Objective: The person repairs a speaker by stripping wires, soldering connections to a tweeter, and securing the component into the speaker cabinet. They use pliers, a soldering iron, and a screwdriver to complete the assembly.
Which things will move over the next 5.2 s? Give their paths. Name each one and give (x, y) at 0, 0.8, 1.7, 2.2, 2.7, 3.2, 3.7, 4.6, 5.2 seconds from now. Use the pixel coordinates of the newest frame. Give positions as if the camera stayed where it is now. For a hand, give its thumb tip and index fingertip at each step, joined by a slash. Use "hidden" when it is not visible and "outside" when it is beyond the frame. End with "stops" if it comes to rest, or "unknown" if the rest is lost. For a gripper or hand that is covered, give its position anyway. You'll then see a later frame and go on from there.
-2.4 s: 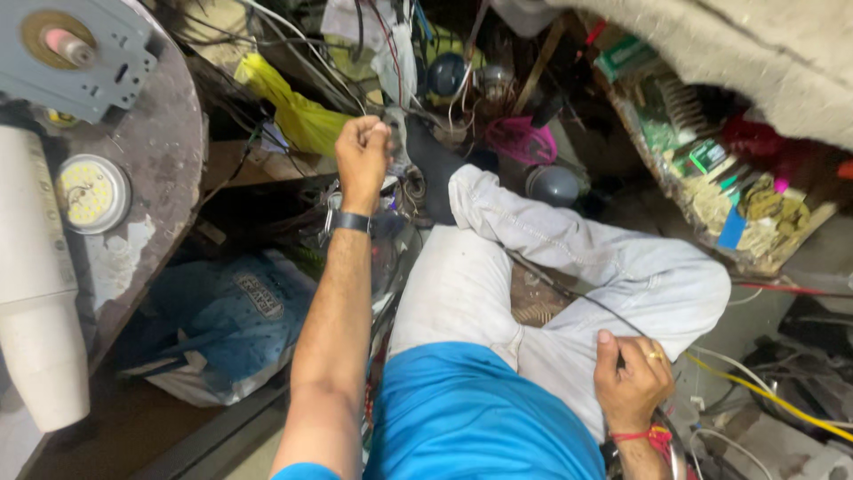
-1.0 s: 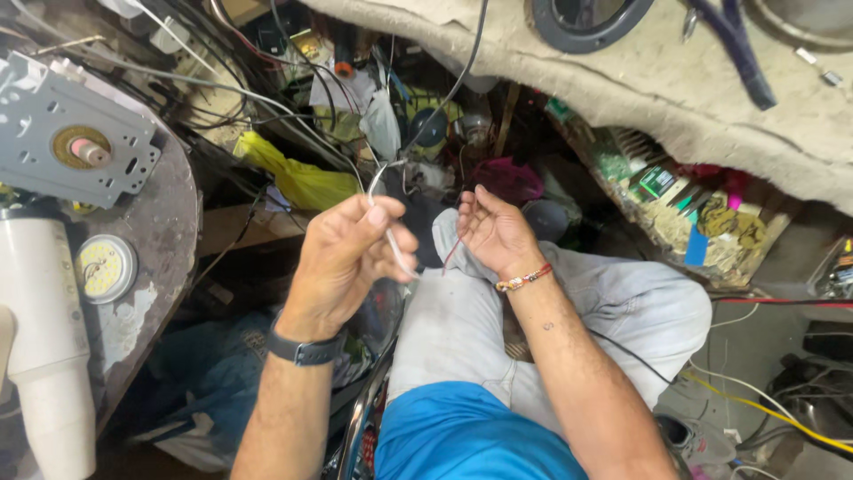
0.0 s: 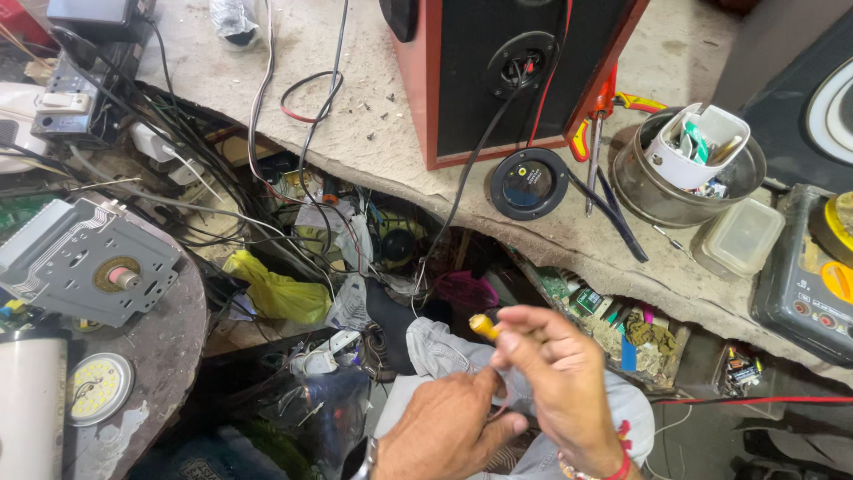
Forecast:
thin cable with yellow RCA plug: (485, 328) (559, 198) (557, 192) (589, 181) (578, 183) (582, 189) (587, 285) (563, 299) (563, 310)
round black speaker terminal cup: (528, 184) (542, 184) (551, 179) (569, 182) (551, 188) (567, 186) (567, 176) (564, 190) (558, 198)
left hand: (522, 424)/(494, 385) (539, 205)/(527, 157) (543, 209)/(542, 160) (529, 161)/(524, 126) (566, 163)/(582, 147) (579, 183)/(593, 144) (574, 210)/(567, 131) (593, 229)/(570, 142) (559, 192)/(562, 157)
right hand: (510, 339)/(504, 315) (570, 212)/(578, 194) (554, 198)/(565, 187) (589, 190)/(602, 175) (576, 187)/(586, 170) (574, 191)/(582, 184) (591, 184)/(591, 165) (596, 193)/(589, 177) (584, 194)/(581, 175)

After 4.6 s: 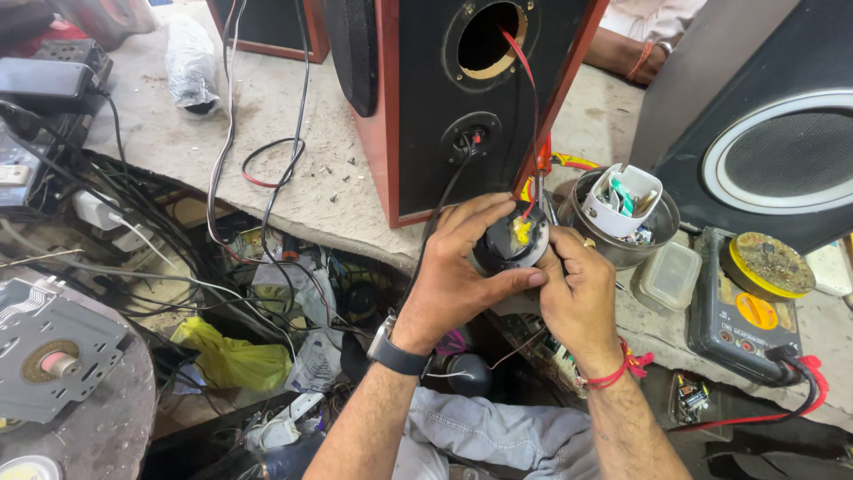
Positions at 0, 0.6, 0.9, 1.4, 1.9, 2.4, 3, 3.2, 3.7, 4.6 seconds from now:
thin cable with yellow RCA plug: (520, 347) (521, 358) (516, 361) (514, 362) (507, 364) (499, 367) (513, 366) (514, 364) (521, 368) (514, 249)
round black speaker terminal cup: (512, 241) (505, 250) (499, 255) (497, 258) (494, 260) (490, 255) (490, 262) (492, 265) (500, 259) (509, 241)
left hand: (541, 282)/(514, 203) (508, 249)/(508, 217) (499, 254)/(502, 225) (491, 258)/(507, 238) (503, 258)/(501, 241) (496, 252)/(495, 235) (487, 254)/(496, 239) (480, 255)/(492, 230) (488, 251)/(508, 199) (516, 201)/(523, 215)
right hand: (540, 246)/(533, 230) (531, 247)/(526, 229) (522, 250)/(520, 233) (515, 256)/(514, 238) (514, 257)/(510, 240) (505, 255)/(503, 234) (505, 265)/(504, 247) (506, 269)/(506, 255) (518, 264)/(518, 255) (511, 266)/(526, 232)

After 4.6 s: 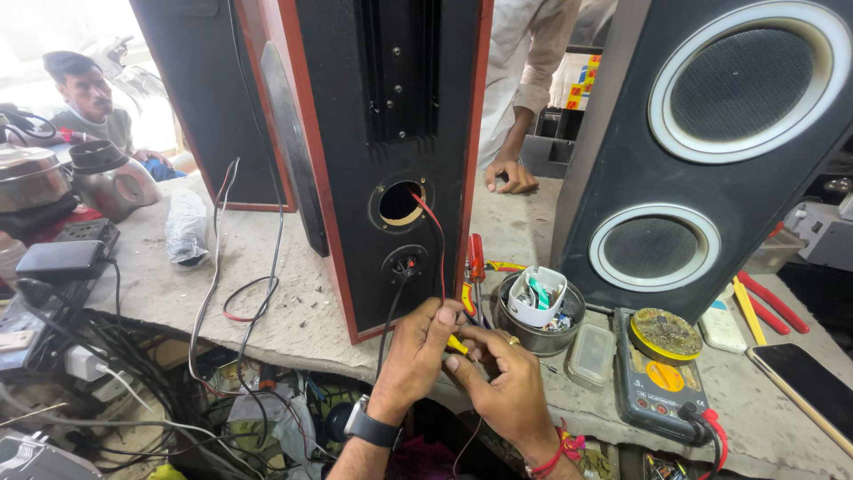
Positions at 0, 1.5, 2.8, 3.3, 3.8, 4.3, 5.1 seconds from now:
thin cable with yellow RCA plug: (457, 345) (443, 341) (437, 331) (434, 330) (438, 329) (445, 332) (444, 335)
round black speaker terminal cup: (450, 339) (438, 329) (428, 324) (431, 322) (433, 318) (439, 321) (452, 315)
left hand: (446, 306)/(461, 315) (411, 300)/(450, 303) (401, 298)/(442, 297) (407, 300)/(442, 300) (412, 301)/(444, 305) (420, 305)/(442, 299) (425, 307)/(437, 286)
right hand: (456, 360)/(464, 329) (479, 363)/(484, 352) (452, 356)/(462, 331) (435, 341)/(443, 327) (438, 336)/(447, 328) (439, 340)/(447, 319) (471, 331)/(472, 317)

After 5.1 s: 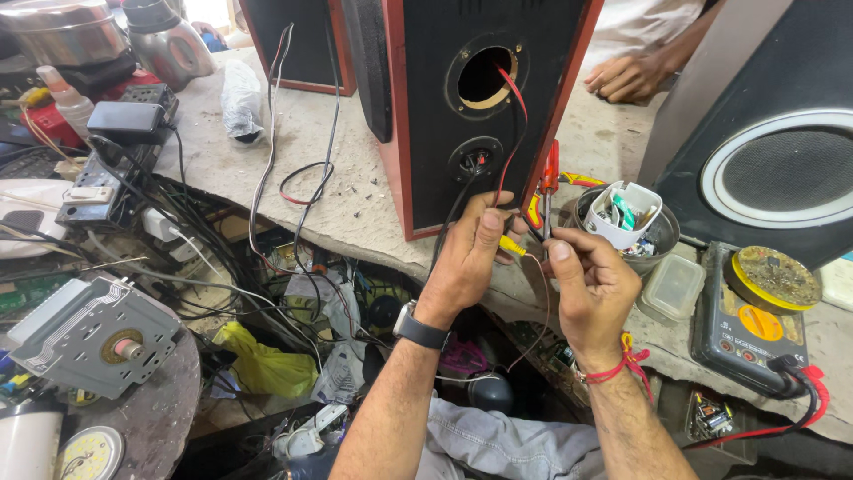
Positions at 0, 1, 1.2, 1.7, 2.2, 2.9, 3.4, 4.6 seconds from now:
thin cable with yellow RCA plug: (513, 247) (511, 229) (515, 365) (505, 370) (519, 375) (524, 380) (527, 264) (572, 260)
round black speaker terminal cup: (525, 227) (503, 244) (507, 256) hidden hidden hidden (534, 244) (547, 263)
left hand: (499, 212)/(509, 194) (521, 248)/(515, 221) (535, 257)/(513, 224) (524, 265)/(510, 233) (533, 255)/(520, 214) (533, 262)/(533, 237) (516, 233)/(517, 216) (542, 308)/(526, 212)
right hand: (545, 246)/(547, 231) (523, 260)/(526, 250) (538, 265)/(537, 257) (440, 247)/(459, 146) (405, 254)/(450, 44) (458, 280)/(507, 135) (554, 287)/(565, 270) (573, 265)/(580, 255)

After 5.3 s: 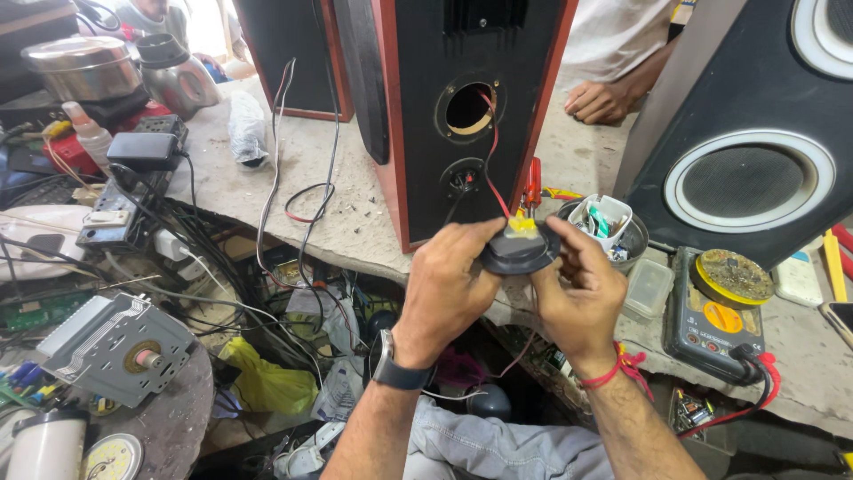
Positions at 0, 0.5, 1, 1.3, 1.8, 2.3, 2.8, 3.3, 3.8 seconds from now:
thin cable with yellow RCA plug: (513, 360) (529, 169) (514, 287) (517, 300) (533, 256) (522, 170) (518, 150) (472, 127) (486, 127)
round black speaker terminal cup: (520, 248) (491, 154) (483, 163) (489, 176) (531, 162) (519, 153) (514, 137) (465, 111) (475, 111)
left hand: (497, 260)/(498, 218) (475, 167)/(470, 121) (480, 199)/(465, 117) (498, 195)/(459, 92) (484, 195)/(479, 140) (496, 177)/(466, 105) (479, 178)/(463, 153) (443, 108)/(427, 109) (445, 94)/(440, 98)
right hand: (533, 254)/(553, 218) (503, 165)/(528, 127) (497, 157)/(495, 148) (507, 174)/(511, 160) (540, 165)/(543, 160) (535, 163)/(544, 144) (530, 143)/(554, 128) (482, 120)/(499, 110) (469, 146)/(497, 103)

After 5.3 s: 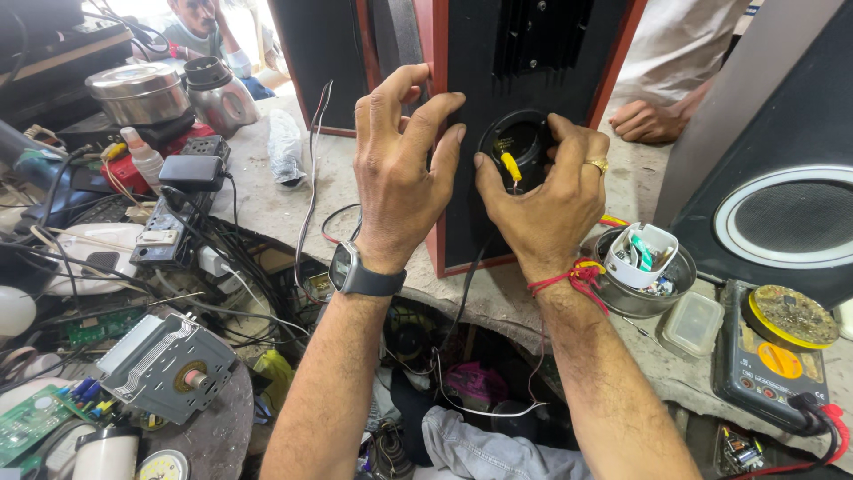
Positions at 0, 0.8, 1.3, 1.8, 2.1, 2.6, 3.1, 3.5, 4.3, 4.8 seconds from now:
black and red-brown speaker cabinet: (526, 113) (521, 115) (525, 112) (507, 182) (507, 182) (507, 182) (507, 182) (507, 182) (507, 182) (527, 116)
small screw: hidden hidden hidden hidden hidden hidden hidden (538, 249) (549, 124) (549, 126)
left hand: (460, 129)/(457, 100) (502, 135)/(410, 36) (506, 143)/(413, 57) (500, 143)/(432, 87) (502, 151)/(451, 112) (510, 143)/(421, 70) (512, 149)/(410, 32) (513, 150)/(412, 39) (515, 145)/(408, 32) (495, 136)/(408, 34)
right hand: (485, 159)/(551, 118) (494, 180)/(551, 124) (543, 144)/(557, 120) (577, 189)/(613, 151) (452, 352)/(440, 334) (393, 267)/(393, 266) (388, 279)/(390, 276) (554, 256)/(572, 242) (562, 129)/(608, 103) (564, 132)/(608, 114)

